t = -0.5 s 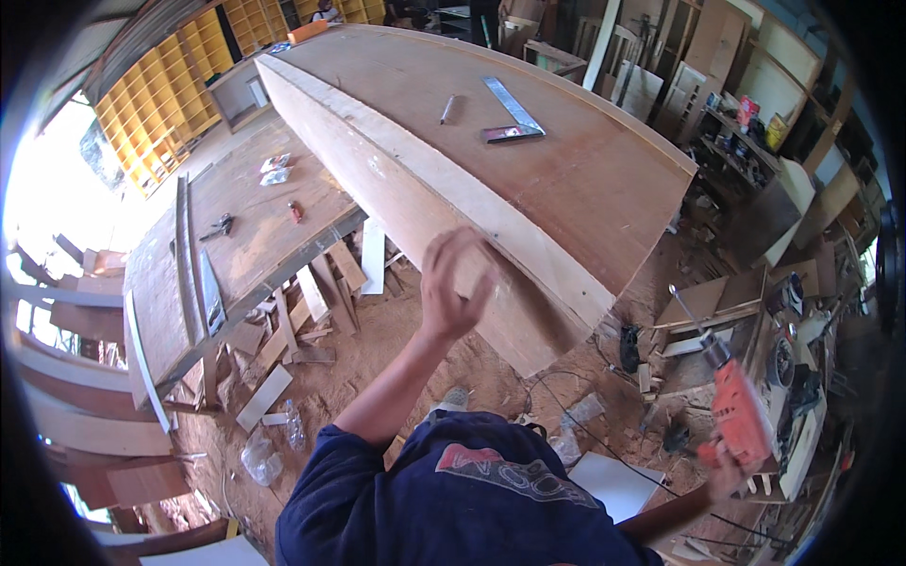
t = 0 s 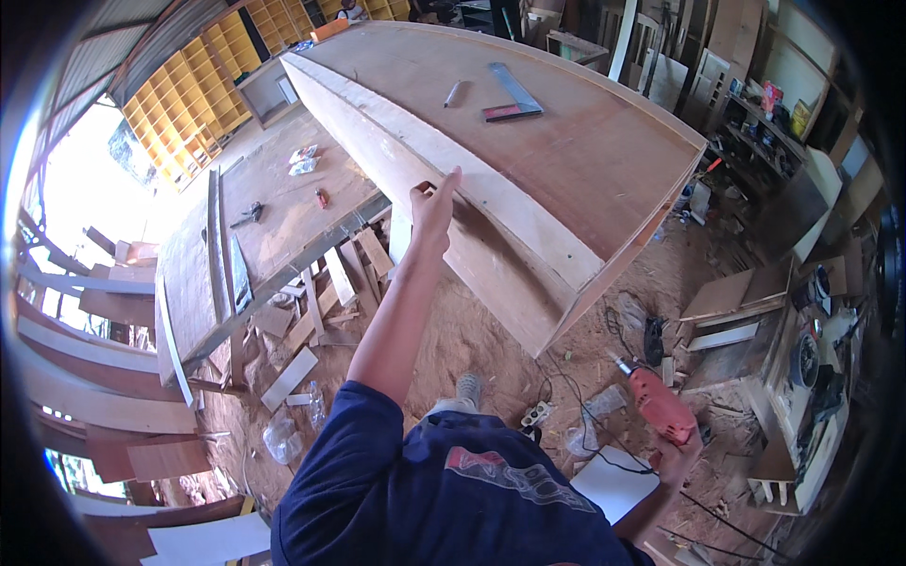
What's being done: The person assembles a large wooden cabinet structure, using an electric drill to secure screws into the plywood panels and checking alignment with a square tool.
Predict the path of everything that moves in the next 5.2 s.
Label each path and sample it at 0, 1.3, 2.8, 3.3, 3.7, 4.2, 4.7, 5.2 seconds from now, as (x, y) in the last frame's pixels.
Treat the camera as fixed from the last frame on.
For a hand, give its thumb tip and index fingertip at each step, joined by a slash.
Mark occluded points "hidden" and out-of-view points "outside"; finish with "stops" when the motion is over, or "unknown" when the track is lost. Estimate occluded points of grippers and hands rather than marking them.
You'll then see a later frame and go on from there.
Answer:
orange electric drill: (661, 408) (470, 350) (416, 308) (317, 220) (292, 219) (291, 230) (279, 224) (281, 225)
long white laminate strip: (170, 341) (170, 341) (170, 341) (170, 341) (170, 341) (170, 341) (170, 327) (187, 280)
left hand: (458, 173)/(431, 184) (484, 212)/(488, 180) (394, 263)/(394, 239) (265, 312)/(268, 311) (240, 354)/(242, 355) (231, 384)/(232, 389) (198, 385)/(184, 393) (207, 376)/(196, 373)
right hand: (659, 439)/(675, 413) (469, 380)/(491, 349) (412, 321)/(417, 306) (311, 230)/(312, 210) (292, 231)/(286, 213) (289, 249)/(285, 221) (275, 257)/(272, 229) (197, 276)/(208, 266)

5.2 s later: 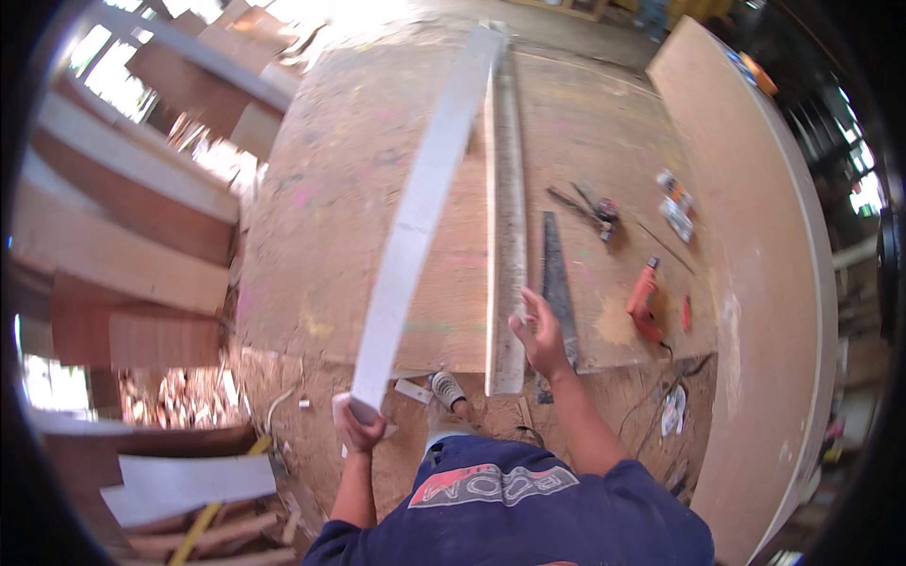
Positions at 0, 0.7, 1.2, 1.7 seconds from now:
long white laminate strip: (418, 219) (695, 473) outside outside
left hand: (377, 414)/(354, 401) (616, 473)/(627, 457) (670, 537)/(684, 518) (701, 547)/(711, 541)
right hand: (521, 317)/(532, 287) (656, 493)/(657, 479) outside outside

